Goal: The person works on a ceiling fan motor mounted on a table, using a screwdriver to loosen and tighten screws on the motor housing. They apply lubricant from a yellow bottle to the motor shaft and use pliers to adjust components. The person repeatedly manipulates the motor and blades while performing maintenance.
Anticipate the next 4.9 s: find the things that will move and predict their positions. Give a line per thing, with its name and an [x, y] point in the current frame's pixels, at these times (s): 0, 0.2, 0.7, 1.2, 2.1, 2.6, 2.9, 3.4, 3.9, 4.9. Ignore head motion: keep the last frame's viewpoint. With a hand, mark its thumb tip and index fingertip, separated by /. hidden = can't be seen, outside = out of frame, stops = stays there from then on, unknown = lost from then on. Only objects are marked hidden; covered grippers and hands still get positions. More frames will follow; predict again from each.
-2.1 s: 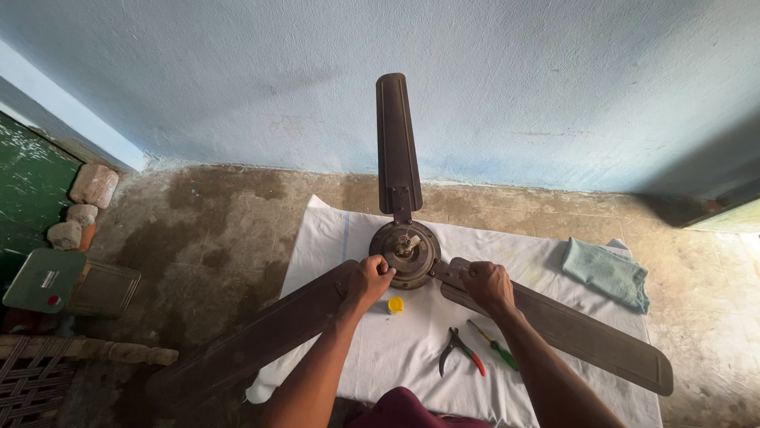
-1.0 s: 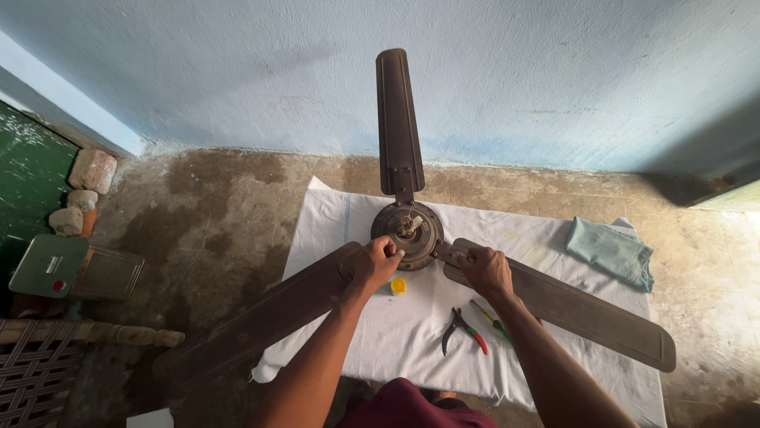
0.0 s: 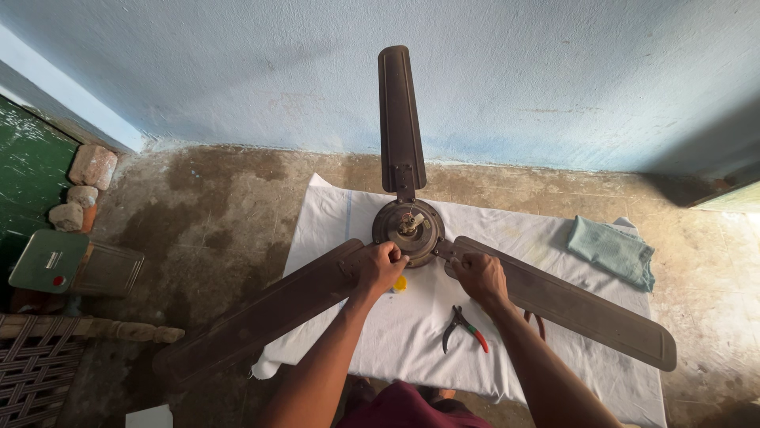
small blue and yellow lubricant spray can: hidden hidden hidden hidden [407, 277] [438, 273] [469, 252] [523, 231] [518, 222] [518, 222]
yellow plastic cap: [400, 283] [400, 283] [401, 282] [401, 281] [414, 270] [442, 267] [474, 246] [531, 225] [529, 218] [529, 218]
green-handled screwdriver: hidden hidden hidden [490, 314] [466, 294] [453, 272] [476, 249] [533, 228] [543, 228] [458, 218]
left hand: [407, 257]/[395, 261] [409, 260]/[398, 261] [417, 276]/[409, 255] [400, 288]/[400, 272] [421, 279]/[412, 264] [448, 275]/[440, 257] [436, 255]/[433, 247] [413, 240]/[405, 232] [414, 242]/[395, 230] [422, 235]/[399, 211]
right hand: [455, 263]/[472, 277] [452, 265]/[467, 278] [462, 266]/[458, 253] [489, 320]/[485, 305] [465, 308]/[465, 299] [441, 277]/[443, 260] [465, 252]/[472, 238] [516, 230]/[533, 221] [519, 230]/[550, 224] [463, 222]/[458, 218]

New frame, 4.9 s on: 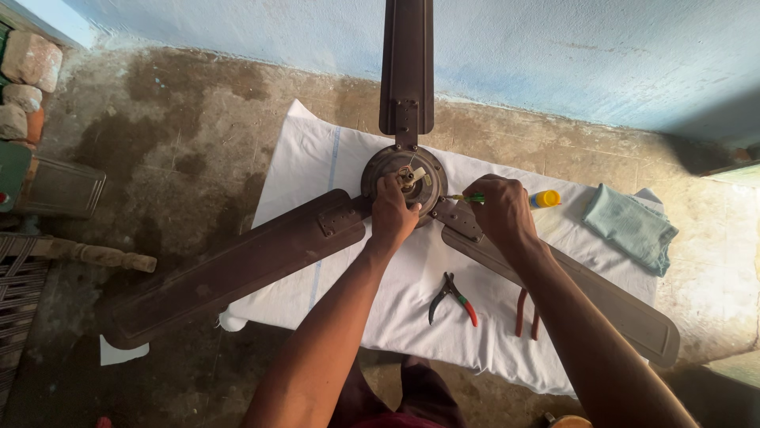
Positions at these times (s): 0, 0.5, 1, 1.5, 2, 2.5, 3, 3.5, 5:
small blue and yellow lubricant spray can: [533, 201] [533, 201] [533, 201] [533, 201] [533, 201] [533, 201] [533, 201] [533, 201] [515, 196]
yellow plastic cap: [547, 199] [547, 199] [547, 199] [547, 199] [547, 199] [547, 199] [547, 199] [547, 199] [523, 186]
green-handled screwdriver: [469, 199] [454, 219] [437, 261] [447, 191] [443, 185] [430, 182] [426, 181] [426, 210] [444, 258]
left hand: [420, 204]/[397, 174] [426, 213]/[406, 212] [403, 252]/[393, 247] [411, 218]/[407, 232] [405, 219]/[403, 225] [406, 220]/[400, 228] [407, 220]/[404, 227] [422, 228]/[426, 243] [451, 229]/[445, 223]
right hand: [472, 198]/[467, 193] [458, 232]/[461, 221] [436, 271]/[436, 258] [464, 190]/[472, 182] [462, 191]/[469, 181] [464, 193]/[464, 183] [459, 194]/[459, 183] [457, 220]/[458, 207] [508, 198]/[526, 186]

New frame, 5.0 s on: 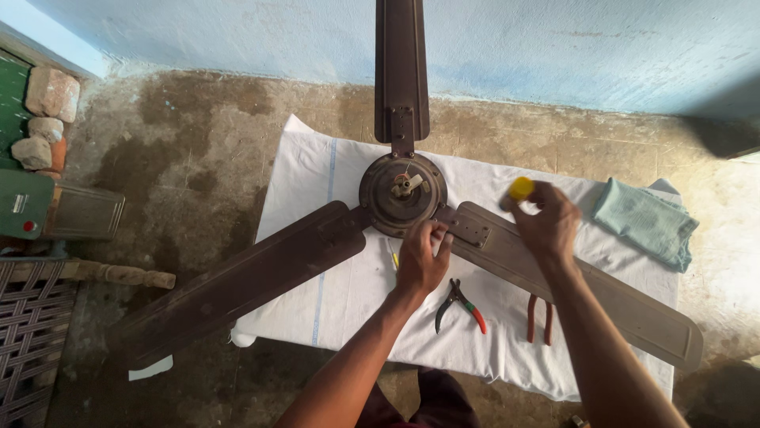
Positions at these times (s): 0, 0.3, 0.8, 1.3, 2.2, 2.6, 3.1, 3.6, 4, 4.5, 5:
small blue and yellow lubricant spray can: [514, 199] [451, 235] [435, 232] [438, 238] [436, 230] [433, 229] [434, 233] [437, 231] [429, 233] [438, 231] [413, 233]
yellow plastic cap: [521, 188] [458, 211] [434, 249] [431, 262] [435, 212] [430, 214] [429, 219] [433, 217] [415, 209] [413, 215] [392, 214]
left hand: [449, 236]/[443, 231] [445, 195]/[462, 200] [426, 195]/[445, 217] [437, 213]/[448, 235] [421, 199]/[440, 207] [416, 200]/[436, 212] [416, 205]/[433, 219] [422, 202]/[438, 216] [393, 200]/[422, 211] [429, 220]/[428, 217] [407, 212]/[418, 209]
right hand: [506, 201]/[524, 188] [453, 223]/[463, 212] [446, 216]/[450, 213] [474, 194]/[470, 198] [429, 227]/[436, 231] [428, 230]/[434, 226] [433, 237]/[441, 243] [433, 241]/[432, 237] [426, 228]/[432, 232] [427, 237]/[437, 227] [450, 225]/[440, 216]

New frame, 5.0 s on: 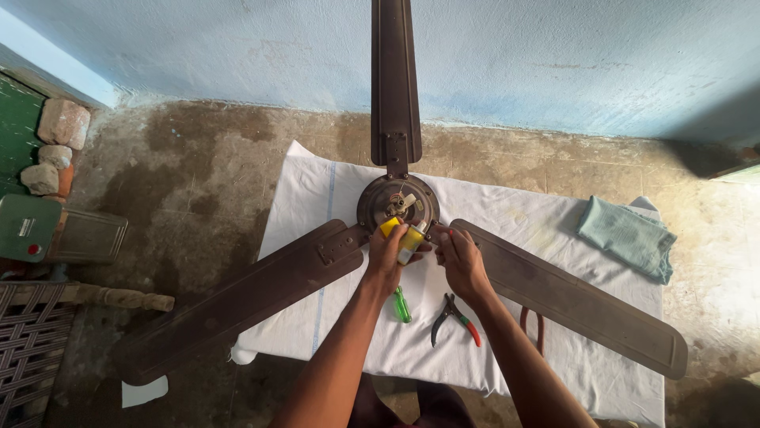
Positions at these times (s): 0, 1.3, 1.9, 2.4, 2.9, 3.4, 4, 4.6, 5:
small blue and yellow lubricant spray can: [410, 244] [413, 247] [413, 248] [414, 254] [433, 244] [474, 251] [479, 243] [476, 240] [472, 240]
yellow plastic cap: [389, 226] [396, 228] [396, 228] [399, 233] [411, 242] [399, 258] [380, 264] stops
thin red spray straw: hidden [432, 235] [432, 234] [433, 239] [442, 223] [458, 217] [460, 225] [456, 222] [454, 222]
left hand: [405, 225]/[415, 222] [416, 228]/[410, 226] [417, 229]/[412, 223] [421, 235]/[415, 230] [439, 255]/[413, 233] [415, 264]/[401, 249] [396, 267]/[383, 259] stops
right hand: [446, 237]/[436, 229] [432, 235]/[436, 232] [434, 235]/[435, 236] [433, 238]/[436, 235] [429, 249]/[441, 245] [482, 231]/[467, 240] [482, 220]/[473, 245] [476, 218]/[469, 242] [474, 219]/[468, 242]

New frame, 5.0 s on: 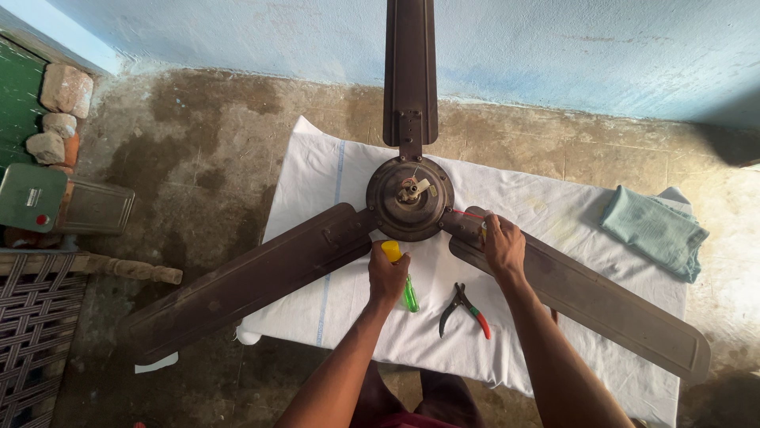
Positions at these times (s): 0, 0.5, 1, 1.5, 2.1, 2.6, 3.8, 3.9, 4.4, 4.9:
small blue and yellow lubricant spray can: [487, 234] [482, 244] [482, 240] [478, 241] [429, 242] [422, 237] [415, 224] [414, 223] stops
yellow plastic cap: [391, 250] [391, 251] [392, 250] [392, 250] [390, 260] [385, 268] [379, 266] stops
thin red spray straw: [468, 214] [457, 230] [458, 226] [454, 227] [404, 231] [398, 230] [391, 216] [390, 216] [390, 215] [391, 207]
left hand: [409, 254]/[394, 245] [408, 254]/[393, 245] [409, 255]/[394, 246] [409, 254]/[393, 245] [406, 266]/[393, 253] [400, 274]/[388, 262] [395, 271]/[381, 259] stops
right hand: [491, 212]/[482, 235] [481, 225]/[478, 249] [476, 222]/[476, 240] [473, 222]/[473, 238] [418, 227]/[422, 242] [411, 225]/[417, 242] [404, 214]/[411, 224] [402, 215]/[410, 222] [402, 211]/[411, 226] [407, 205]/[412, 213]

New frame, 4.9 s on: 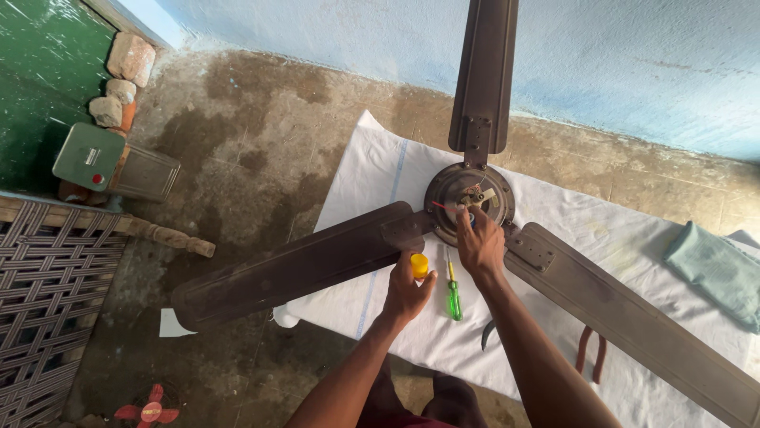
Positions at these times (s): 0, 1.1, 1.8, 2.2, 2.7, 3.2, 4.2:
small blue and yellow lubricant spray can: [469, 220] [519, 181] [514, 174] [503, 170] [508, 169] [473, 170] [460, 167]
yellow plastic cap: [418, 265] [434, 254] stops
thin red spray straw: [444, 206] [495, 172] [487, 167] [477, 165] [479, 162] [451, 171] [443, 174]
left hand: [434, 272]/[422, 257] [452, 261]/[441, 250] stops
right hand: [463, 206]/[464, 215] [511, 165]/[510, 188] [504, 161]/[505, 181] [492, 156]/[497, 178] [496, 154]/[498, 178] [464, 161]/[466, 169] [448, 163]/[461, 172]

